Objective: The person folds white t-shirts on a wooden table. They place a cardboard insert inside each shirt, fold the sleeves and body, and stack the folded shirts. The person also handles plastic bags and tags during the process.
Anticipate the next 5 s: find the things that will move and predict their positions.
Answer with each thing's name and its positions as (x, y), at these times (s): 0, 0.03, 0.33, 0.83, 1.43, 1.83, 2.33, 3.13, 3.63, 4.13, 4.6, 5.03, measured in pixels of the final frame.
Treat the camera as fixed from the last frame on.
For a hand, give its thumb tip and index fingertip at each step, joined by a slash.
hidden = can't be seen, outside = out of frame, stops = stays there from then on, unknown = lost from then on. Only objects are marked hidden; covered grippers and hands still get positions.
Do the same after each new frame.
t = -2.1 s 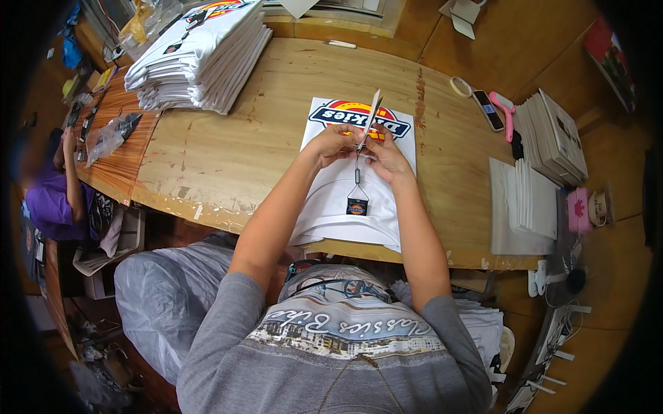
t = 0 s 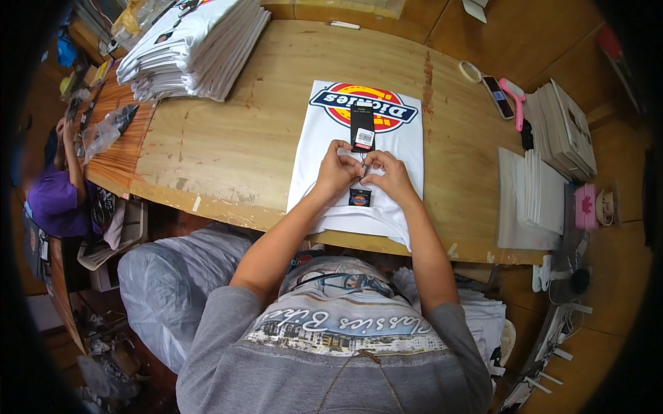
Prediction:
left hand: (362, 168)/(351, 149) (362, 168)/(351, 149) (362, 165)/(349, 149) (362, 166)/(350, 149) (363, 168)/(351, 153) (362, 169)/(350, 154) (360, 169)/(350, 154) (363, 178)/(362, 166) (362, 182)/(363, 175) (361, 183)/(363, 176) (358, 182)/(361, 175) (361, 169)/(355, 156)
right hand: (363, 182)/(369, 162) (363, 182)/(369, 162) (363, 179)/(369, 158) (364, 180)/(370, 160) (365, 181)/(370, 161) (365, 180)/(370, 162) (365, 181)/(367, 161) (375, 172)/(368, 175) (374, 174)/(369, 177) (372, 177)/(370, 182) (370, 176)/(368, 181) (366, 183)/(367, 163)

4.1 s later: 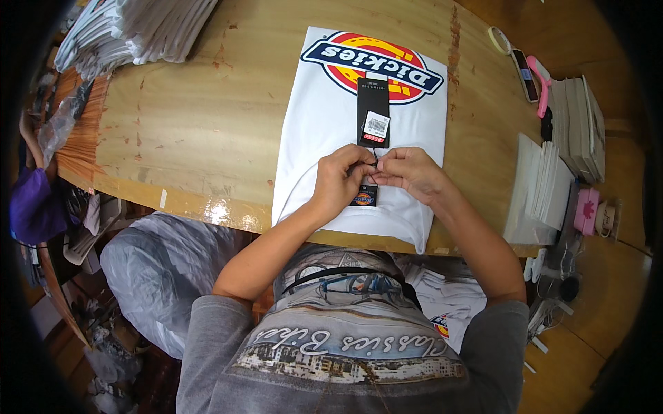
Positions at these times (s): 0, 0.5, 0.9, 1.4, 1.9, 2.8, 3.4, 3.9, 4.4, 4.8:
black hang tag with barcode: (373, 112) (374, 114) (373, 109) (374, 110) (373, 110) (367, 102) (369, 91) (374, 98) stops
left hand: (366, 167)/(369, 160) (362, 164)/(367, 156) (368, 151)/(360, 131) (368, 149)/(356, 130) (366, 153)/(356, 133) (358, 166)/(354, 144) unknown
right hand: (380, 161)/(377, 165) (379, 160)/(375, 163) (373, 168)/(375, 142) (370, 168)/(372, 140) (368, 168)/(372, 147) (359, 115)/(385, 101) (367, 93)/(391, 82) (392, 153)/(385, 142) (406, 248)/(402, 231) (474, 209)/(477, 198)

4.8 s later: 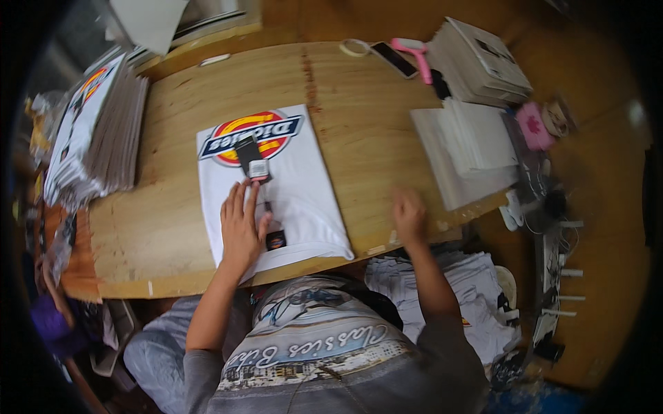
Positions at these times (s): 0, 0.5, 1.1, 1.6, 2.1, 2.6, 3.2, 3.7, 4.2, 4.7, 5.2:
clear plastic bag: hidden (447, 167) (452, 162) (458, 155) (435, 166) (291, 99) (180, 94) (240, 87) outside (249, 56) (243, 82)
left hand: (268, 214)/(256, 184) (275, 185)/(268, 163) (277, 182)/(271, 163) (273, 179)/(269, 162) (396, 132)/(381, 71) (132, 65)/(127, 60) (143, 129)/(94, 108) (85, 149)/(50, 77) unknown
right hand: (398, 202)/(395, 191) (465, 179)/(465, 179) (486, 163)/(486, 165) (496, 139)/(495, 135) (419, 100)/(412, 98) (368, 6)/outside (221, 106)/(185, 72) (295, 14)/(274, 9) outside (310, 91)/(311, 89) (304, 95)/(309, 81)

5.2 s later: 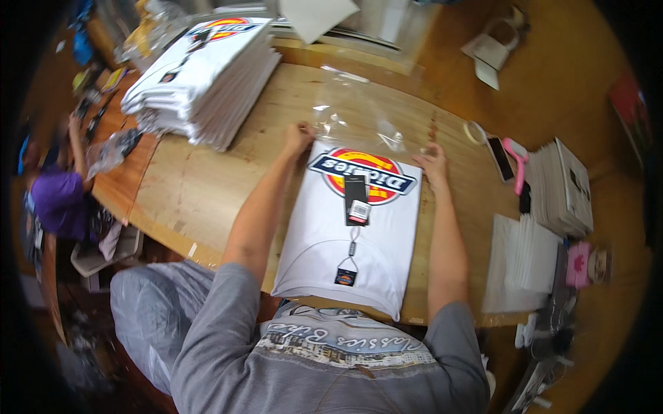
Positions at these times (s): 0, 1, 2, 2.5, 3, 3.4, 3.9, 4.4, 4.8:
clear plastic bag: (368, 112) (306, 115) stops
left hand: (309, 133)/(311, 131) (286, 175)/(289, 157) (260, 146)/(259, 135) (262, 146)/(260, 136) (263, 146)/(260, 136) (263, 147)/(261, 136) (262, 151)/(259, 142) (300, 277)/(283, 263) (306, 279)/(297, 252)
right hand: (418, 156)/(427, 145) (535, 260)/(537, 257) (525, 263)/(526, 263) (515, 259)/(517, 262) (515, 260)/(519, 262) (517, 260)/(520, 263) (518, 251)/(523, 251) (401, 285)/(393, 280) (401, 294)/(396, 277)

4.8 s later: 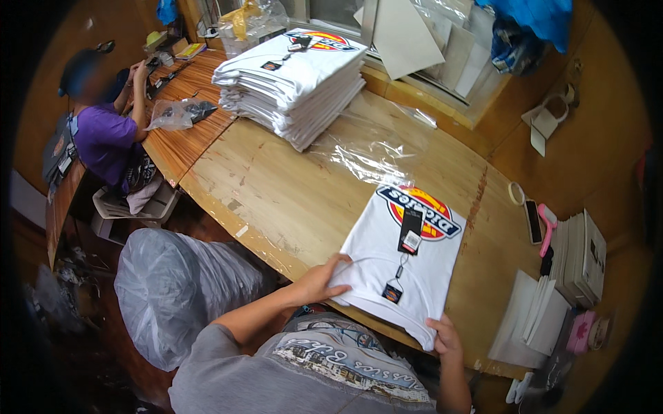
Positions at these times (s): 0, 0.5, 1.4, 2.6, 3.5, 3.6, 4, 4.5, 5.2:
folded white Dickies t-shirt: (402, 259) (373, 78) (286, 55) stops
black hang tag with barcode: (410, 231) (391, 24) hidden hidden hidden hidden (281, 54) stops
unfolded white Dickies t-shirt: hidden hidden hidden outside outside outside (328, 400) (331, 378) (332, 372)
left hand: (348, 289)/(345, 262) (272, 107)/(257, 92) (333, 192)/(345, 175) (412, 362)/(443, 361) outside outside (315, 393)/(320, 384) (285, 357)/(310, 339) (288, 383)/(319, 328)
right hand: (427, 321)/(423, 305) (436, 178)/(444, 147) (395, 193)/(413, 176) outside outside outside (407, 394)/(409, 393) (427, 371)/(430, 362) (435, 372)/(441, 363)

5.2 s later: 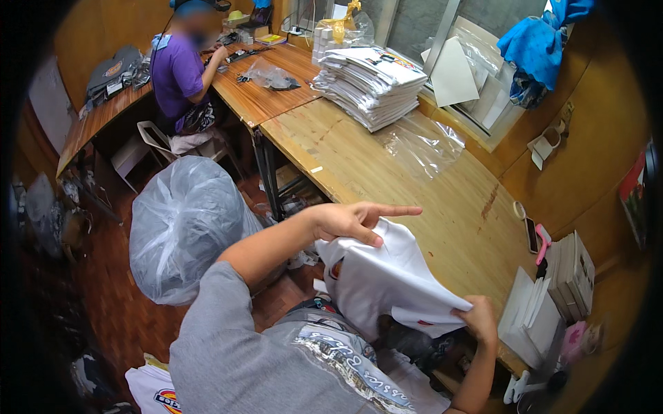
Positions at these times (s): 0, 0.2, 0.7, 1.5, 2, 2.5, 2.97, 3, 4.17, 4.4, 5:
unfolded white Dickies t-shirt: (388, 279) (409, 267) (401, 264) (477, 282) (437, 254) (409, 234) (434, 206) (447, 186) (414, 224) stops
left hand: (382, 239)/(409, 200) (379, 237)/(408, 180) (346, 207)/(368, 194) (351, 281)/(367, 257) (285, 164)/(289, 160) (203, 72)/(199, 73) (337, 49)/(351, 46) (341, 37)/(355, 31) (350, 145)/(353, 137) (354, 150)/(352, 140) (352, 142)/(350, 134)
right hand: (465, 309)/(469, 300) (494, 299)/(498, 294) (521, 303)/(520, 293) (612, 247)/(612, 235) (615, 272)/(618, 260) (585, 312)/(586, 298) (613, 227)/(611, 217) (620, 226)/(619, 215) (480, 300)/(489, 293) (481, 304)/(490, 298) (480, 306)/(489, 299)

